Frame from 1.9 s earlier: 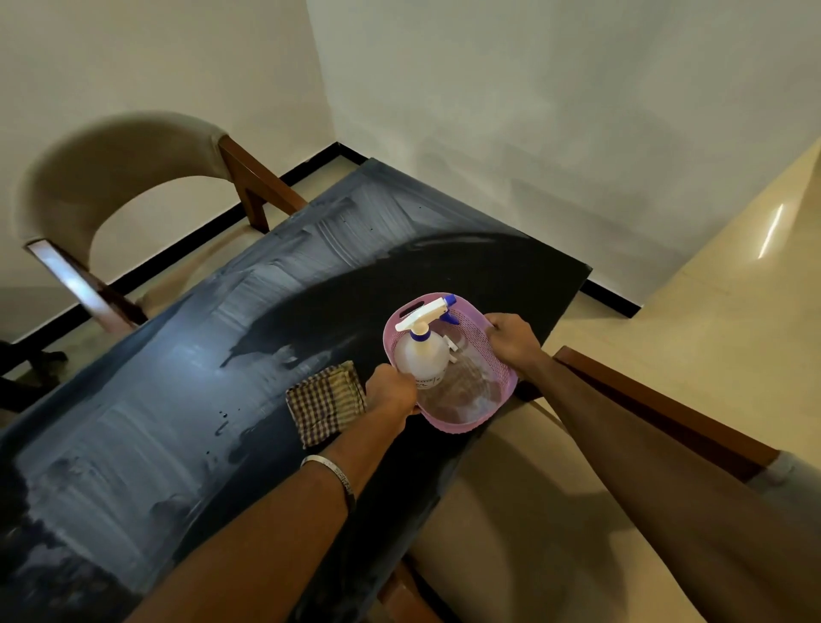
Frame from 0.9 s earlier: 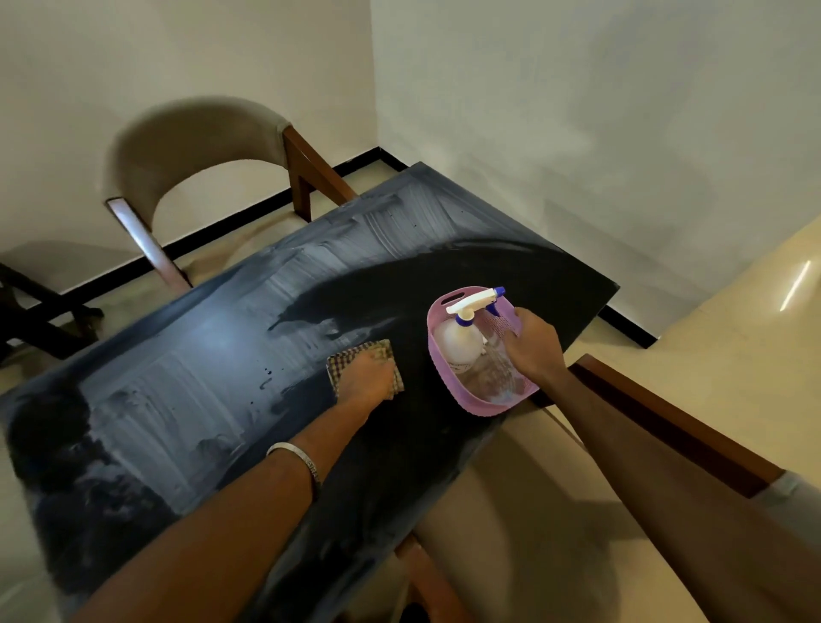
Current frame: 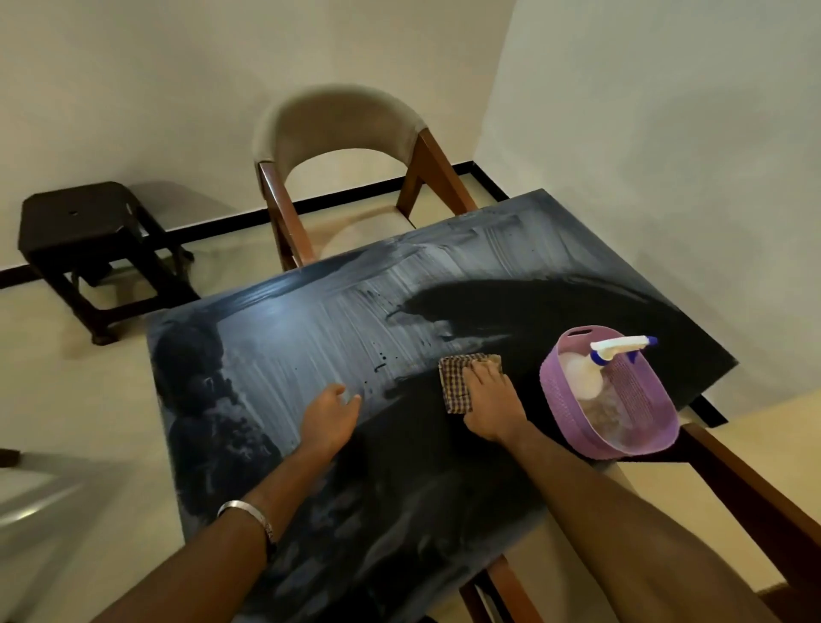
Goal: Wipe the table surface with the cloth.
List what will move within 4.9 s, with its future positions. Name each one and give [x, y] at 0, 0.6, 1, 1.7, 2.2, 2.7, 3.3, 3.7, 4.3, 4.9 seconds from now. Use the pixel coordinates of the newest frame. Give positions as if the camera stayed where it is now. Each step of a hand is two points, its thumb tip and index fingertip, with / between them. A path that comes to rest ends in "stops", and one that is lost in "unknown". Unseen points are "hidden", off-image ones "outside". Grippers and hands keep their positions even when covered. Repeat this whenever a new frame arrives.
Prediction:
checkered cloth: [470, 382] [469, 371] [370, 371] [441, 329] [419, 337] [287, 473] [301, 480] [463, 411] [395, 503] outside
left hand: [355, 397]/[341, 389] [361, 397]/[348, 389] [325, 383]/[299, 372] [275, 393]/[253, 382] [267, 398]/[247, 390] [252, 420]/[249, 396] [246, 437]/[246, 410] [251, 454]/[243, 428] [281, 512]/[269, 478] [276, 554]/[262, 520]
right hand: [468, 411]/[466, 361] [469, 392]/[466, 350] [359, 398]/[360, 355] [414, 344]/[429, 315] [407, 352]/[413, 326] [284, 511]/[270, 478] [284, 522]/[281, 476] [446, 434]/[457, 401] [393, 540]/[384, 495] outside

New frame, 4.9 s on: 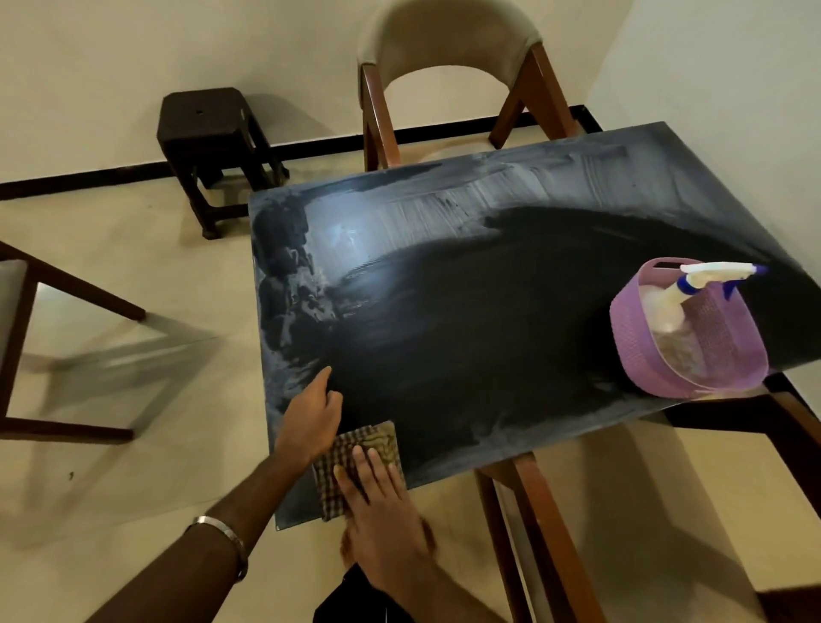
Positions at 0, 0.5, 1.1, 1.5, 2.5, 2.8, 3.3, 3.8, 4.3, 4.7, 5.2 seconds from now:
checkered cloth: [358, 469] [547, 410] [578, 379] [335, 491] [302, 494] [275, 383] [293, 498] [282, 304] [279, 344] [256, 244] [279, 208]
left hand: [331, 388]/[324, 363] [334, 390]/[328, 364] [323, 381]/[320, 356] [304, 383]/[307, 359] [242, 370]/[254, 355] [240, 362]/[253, 353] [250, 342]/[263, 341] [222, 292]/[232, 288] [206, 243]/[219, 240] [214, 212]/[225, 211] [232, 161]/[240, 158]
right hand: [344, 512]/[336, 460] [513, 428]/[544, 396] [549, 396]/[573, 363] [317, 538]/[309, 479] [260, 584]/[285, 513] [250, 414]/[250, 373] [260, 561]/[270, 509] [264, 325]/[270, 293] [252, 369]/[271, 338] [241, 262]/[248, 230] [261, 225]/[273, 201]

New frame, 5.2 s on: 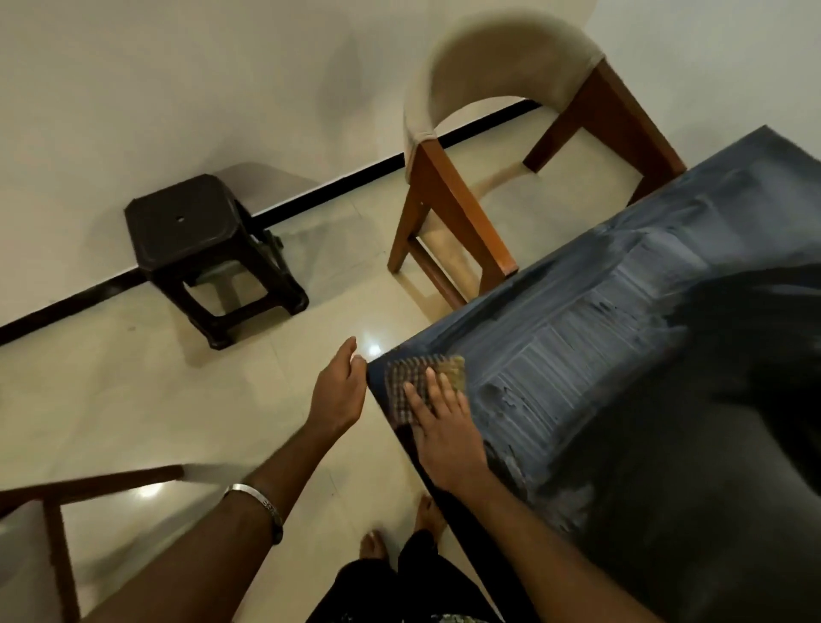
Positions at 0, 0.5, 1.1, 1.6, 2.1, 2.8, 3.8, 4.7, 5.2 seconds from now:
checkered cloth: [426, 389] [676, 567] [640, 591] [469, 379] [736, 476] [720, 470] [536, 320] [462, 335] [617, 323]
left hand: [356, 355]/[351, 337] [458, 322]/[464, 311] [480, 301]/[492, 293] [502, 299]/[509, 289] [496, 291]/[500, 286] [502, 276]/[506, 277] [478, 251]/[483, 250] [487, 261]/[493, 265] [508, 253]/[515, 257]
right hand: [414, 422]/[412, 380] [616, 565]/[659, 546] [601, 593]/[638, 578] [441, 391]/[460, 355] [689, 467]/[730, 461] [680, 468]/[717, 460] [507, 334]/[530, 301] [441, 358]/[450, 323] [580, 331]/[608, 307]

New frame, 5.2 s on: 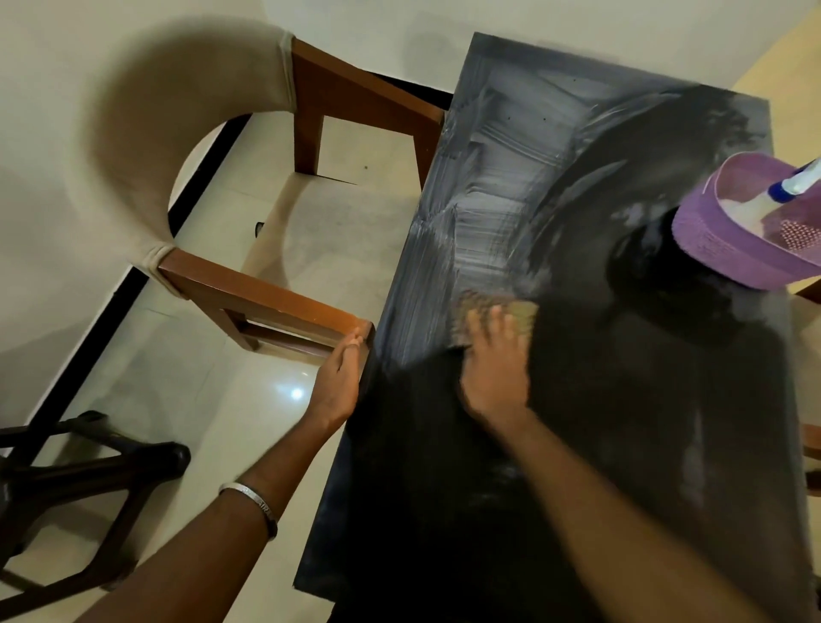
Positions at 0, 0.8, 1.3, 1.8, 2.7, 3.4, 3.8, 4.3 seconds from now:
checkered cloth: [494, 325] [451, 474] [697, 455] [608, 387] [820, 600] [746, 334] [430, 344] [541, 223]
left hand: [352, 337]/[361, 326] [366, 317]/[371, 303] [384, 318]/[388, 305] [397, 323]/[403, 309] [473, 332]/[476, 319] [443, 322]/[442, 307] [412, 290]/[411, 277] [387, 275]/[388, 262]
right hand: [470, 355]/[477, 313] [428, 520]/[425, 464] [648, 466]/[676, 440] [600, 413]/[608, 376] [793, 619]/outside [712, 344]/[731, 321] [419, 394]/[403, 356] [519, 249]/[523, 216]

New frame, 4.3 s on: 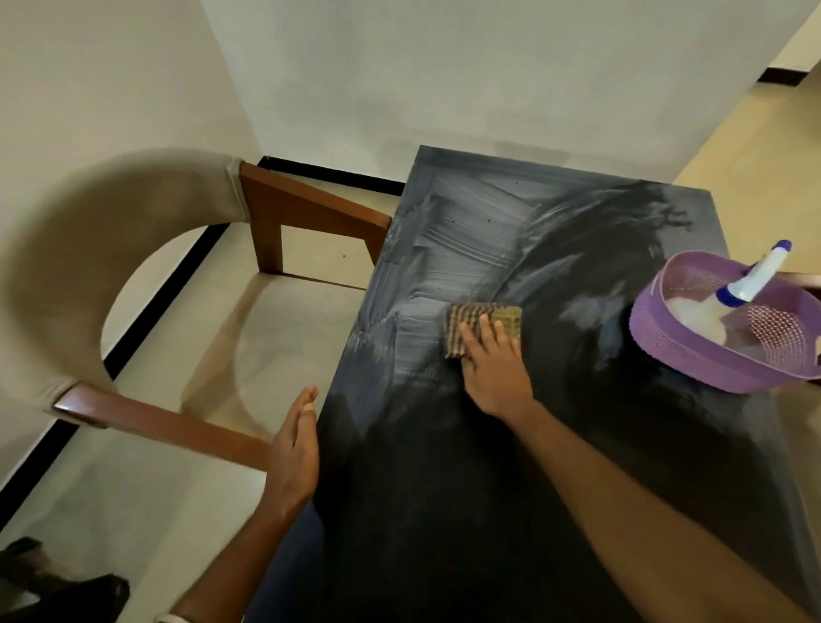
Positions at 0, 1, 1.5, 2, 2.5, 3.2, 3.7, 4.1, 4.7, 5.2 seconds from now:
checkered cloth: [484, 331] [369, 435] [412, 269] [333, 481] [370, 326] [504, 278] [533, 328] [417, 381] [498, 250] [459, 253]
left hand: [304, 406]/[313, 386] [297, 373]/[318, 365] [311, 356]/[329, 350] [315, 308]/[337, 315] [294, 301]/[318, 307] [333, 311]/[350, 314] [337, 303]/[351, 305] [332, 310]/[348, 312] [327, 310]/[344, 308] [343, 287]/[356, 288]
right hand: [462, 360]/[465, 323] [343, 482]/[342, 445] [392, 283]/[400, 261] [325, 531]/[316, 484] [356, 355]/[353, 322] [482, 293]/[489, 268] [526, 345]/[526, 313] [403, 419]/[398, 383] [477, 261]/[488, 241] [447, 267]/[454, 245]

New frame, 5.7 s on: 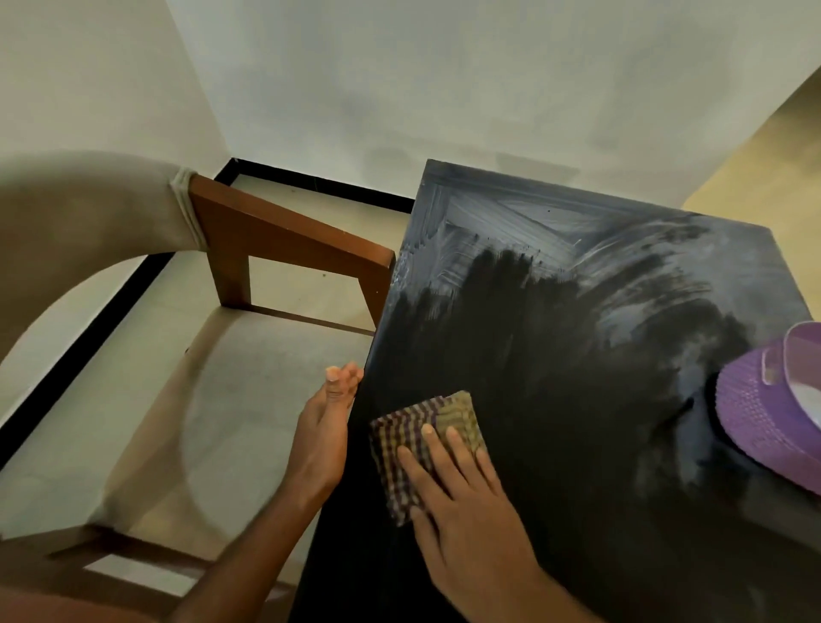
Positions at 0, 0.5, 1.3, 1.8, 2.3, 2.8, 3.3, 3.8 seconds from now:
checkered cloth: [428, 453] [428, 256] [544, 236] [517, 271] [650, 284] [456, 418] [535, 365] outside
purple basket with spray bottle: [781, 405] [781, 405] [781, 405] [781, 405] [781, 405] [781, 405] [781, 405] outside
left hand: [335, 368]/[357, 357] [346, 378]/[359, 359] [356, 386]/[340, 366] [343, 387]/[334, 392] [356, 382]/[330, 365] [359, 393]/[341, 380] [365, 425]/[329, 392] [405, 454]/[385, 411]
right hand: [409, 503]/[402, 444] [406, 273]/[409, 244] [521, 249]/[528, 229] [494, 293]/[499, 262] [630, 295]/[645, 277] [451, 462]/[437, 413] [520, 400]/[518, 354] [819, 565]/outside

